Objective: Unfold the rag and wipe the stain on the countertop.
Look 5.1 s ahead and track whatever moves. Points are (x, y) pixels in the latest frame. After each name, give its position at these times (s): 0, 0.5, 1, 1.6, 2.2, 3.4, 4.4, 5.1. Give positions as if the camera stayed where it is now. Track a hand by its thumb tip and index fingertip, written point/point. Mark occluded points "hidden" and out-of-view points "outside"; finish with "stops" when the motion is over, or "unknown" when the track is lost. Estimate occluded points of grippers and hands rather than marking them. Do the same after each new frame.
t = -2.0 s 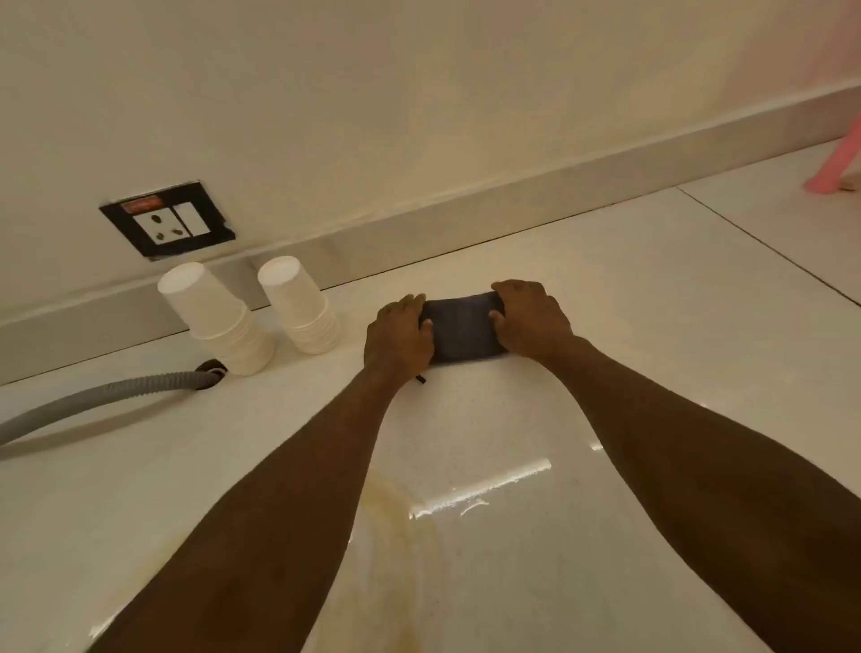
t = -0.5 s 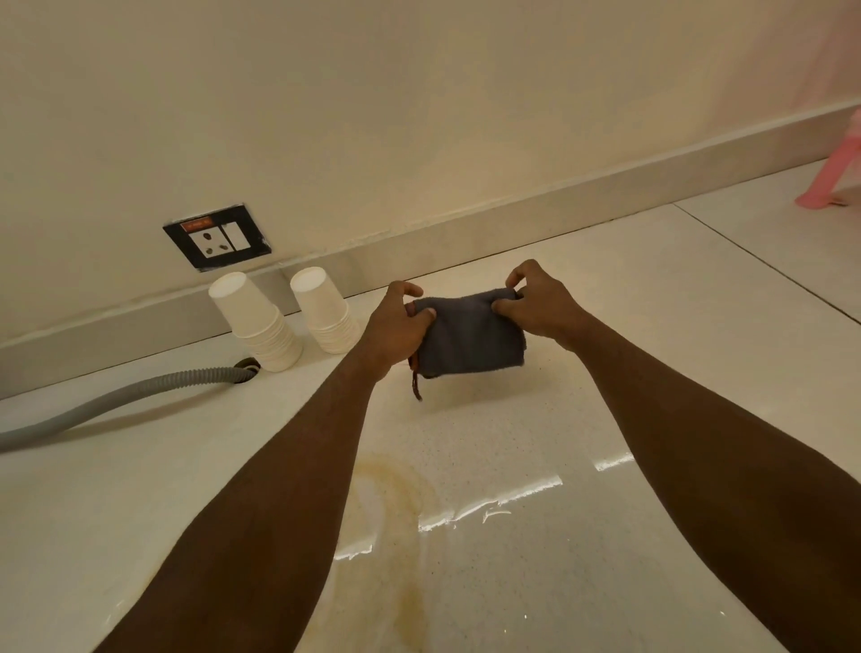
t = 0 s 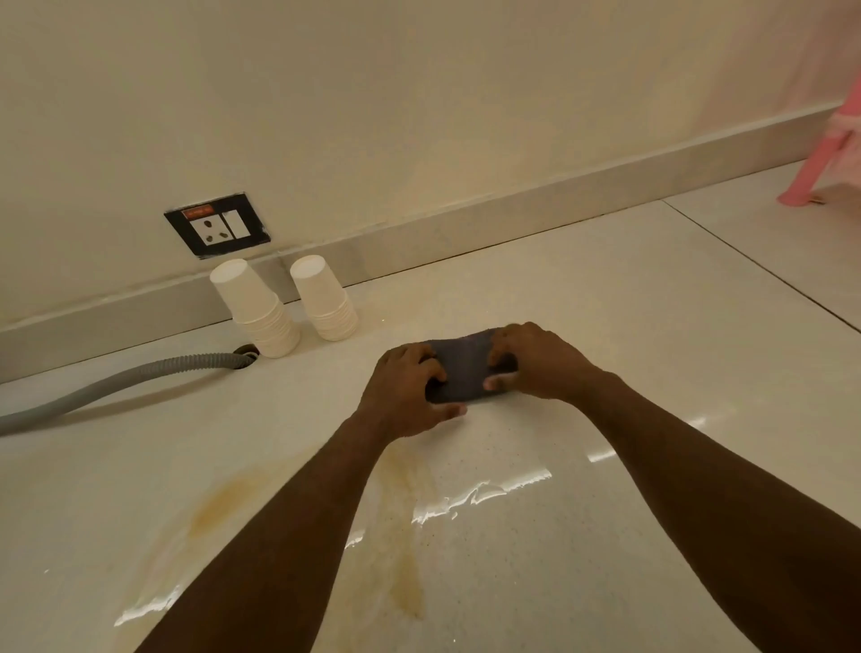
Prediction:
dark gray rag with orange trim: (467, 366) (467, 365) (333, 323) (367, 376) (405, 433) (440, 437) (598, 546) outside
left hand: (460, 404)/(444, 379) (417, 338)/(420, 338) (250, 266)/(259, 263) (318, 403)/(322, 393) (221, 441)/(226, 432) (102, 543)/(105, 508) (120, 541)/(106, 513) (122, 595)/(115, 553)
right hand: (487, 382)/(489, 363) (501, 327)/(502, 329) (364, 236)/(371, 233) (421, 359)/(419, 358) (375, 410)/(397, 371) (401, 434)/(403, 397) (548, 520)/(556, 472) (572, 615)/(583, 551)

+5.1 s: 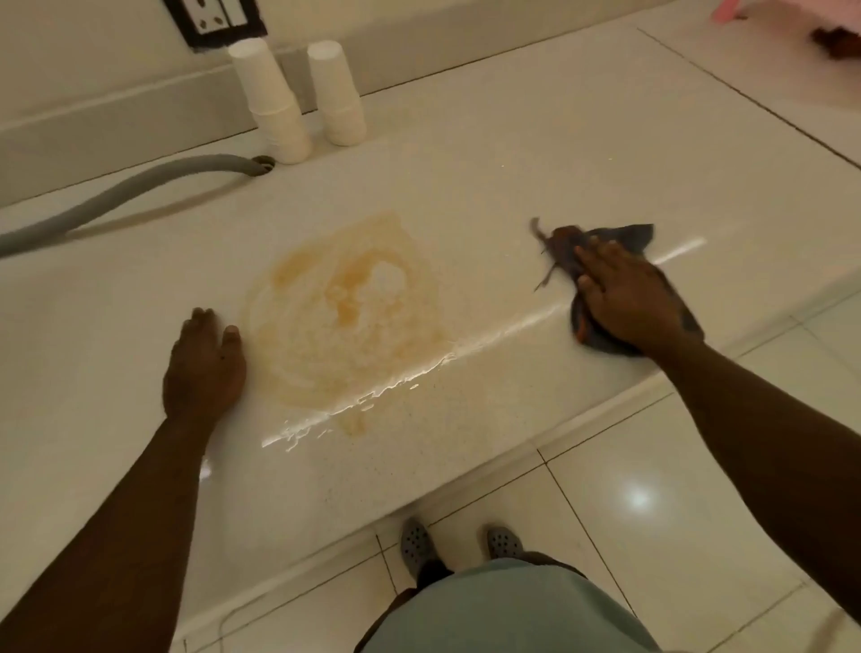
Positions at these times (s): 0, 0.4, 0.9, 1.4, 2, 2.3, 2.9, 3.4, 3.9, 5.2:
dark gray rag with orange trim: (622, 288) (530, 353) (481, 329) (500, 230) (470, 199) (408, 272) (380, 218) (446, 224) (325, 297) (412, 331)
left hand: (225, 335)/(200, 316) (217, 394)/(184, 375) (217, 403)/(175, 387) (188, 325)/(154, 309) (182, 304)/(153, 288) (181, 304)/(153, 287) (181, 303)/(154, 285) (178, 304)/(152, 287) (175, 305)/(152, 286) (166, 386)/(148, 365)
right hand: (580, 272)/(581, 242) (498, 355)/(477, 320) (446, 338)/(427, 304) (452, 235)/(454, 205) (426, 197)/(429, 172) (372, 281)/(359, 255) (342, 218)/(339, 192) (398, 222)/(394, 199) (293, 318)/(268, 301) (373, 349)/(361, 313)

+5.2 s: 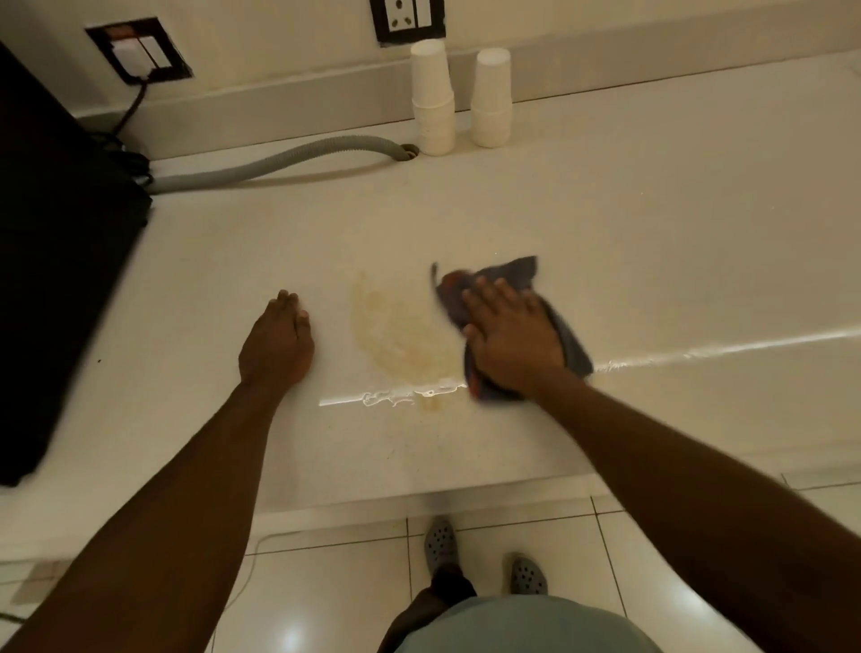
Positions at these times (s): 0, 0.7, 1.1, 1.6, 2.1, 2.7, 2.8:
dark gray rag with orange trim: (511, 330) (601, 264) (468, 208) (408, 316) (429, 291) (668, 312) (667, 324)
left hand: (298, 314)/(289, 294) (273, 290)/(260, 270) (270, 284)/(260, 264) (264, 286)/(256, 267) (271, 289)/(264, 273) (256, 392)/(241, 369) (248, 402)/(229, 380)
right hand: (471, 335)/(469, 300) (568, 245)/(582, 220) (435, 198)/(446, 176) (392, 327)/(364, 314) (396, 295)/(385, 267) (624, 294)/(627, 264) (622, 311)/(628, 280)

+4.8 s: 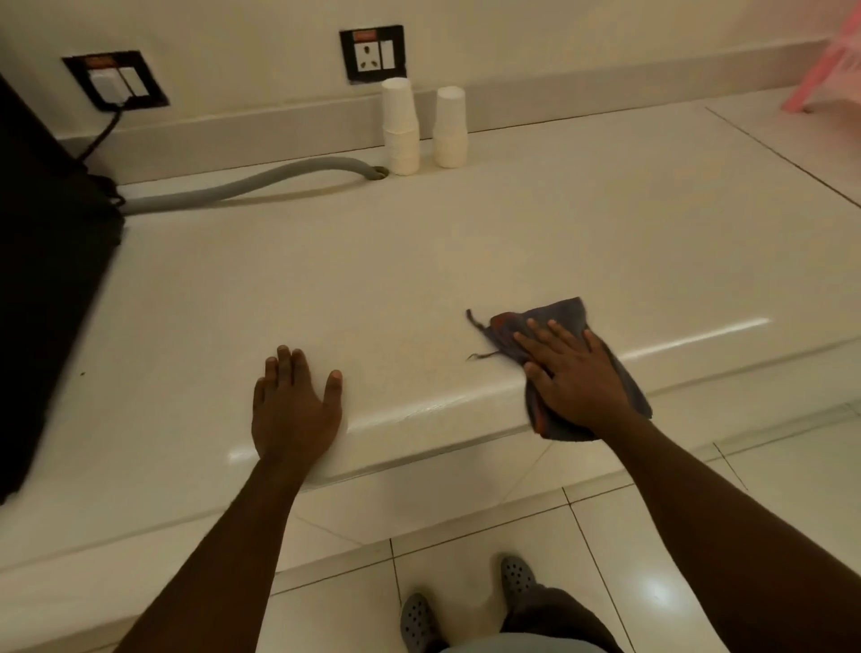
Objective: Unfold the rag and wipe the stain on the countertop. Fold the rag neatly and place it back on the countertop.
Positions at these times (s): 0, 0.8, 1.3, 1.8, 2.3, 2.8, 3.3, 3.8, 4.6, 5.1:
dark gray rag with orange trim: (568, 369) (605, 288) (604, 261) (617, 259) (611, 262) (610, 262) (608, 254) (614, 234) (636, 152) (623, 156)
left hand: (332, 374)/(291, 350) (536, 294)/(500, 263) (576, 254)/(555, 260) (620, 309)/(593, 285) (583, 276)/(582, 257) (586, 272)/(584, 260) (588, 265)/(583, 259) (579, 216)/(581, 231) (579, 127)/(603, 109) (573, 138)/(607, 125)
right hand: (533, 360)/(525, 326) (568, 276)/(574, 245) (595, 235)/(597, 219) (658, 296)/(645, 271) (663, 257)/(637, 242) (639, 251)/(629, 246) (645, 236)/(631, 239) (639, 214)/(638, 228) (687, 118)/(692, 106) (661, 135)/(665, 136)

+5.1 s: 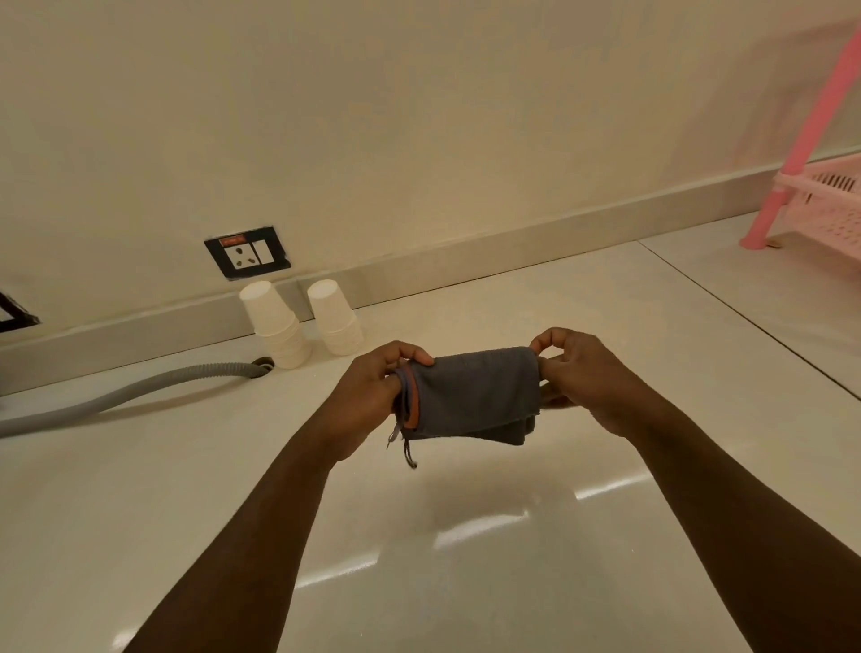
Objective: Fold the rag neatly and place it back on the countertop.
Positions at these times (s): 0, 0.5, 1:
dark gray rag with orange trim: (470, 394) (453, 332) (448, 339)
left hand: (403, 376)/(433, 368) (416, 318)/(405, 303) (440, 358)/(429, 337)
right hand: (521, 359)/(527, 359) (483, 300)/(490, 293) (476, 345)/(474, 327)

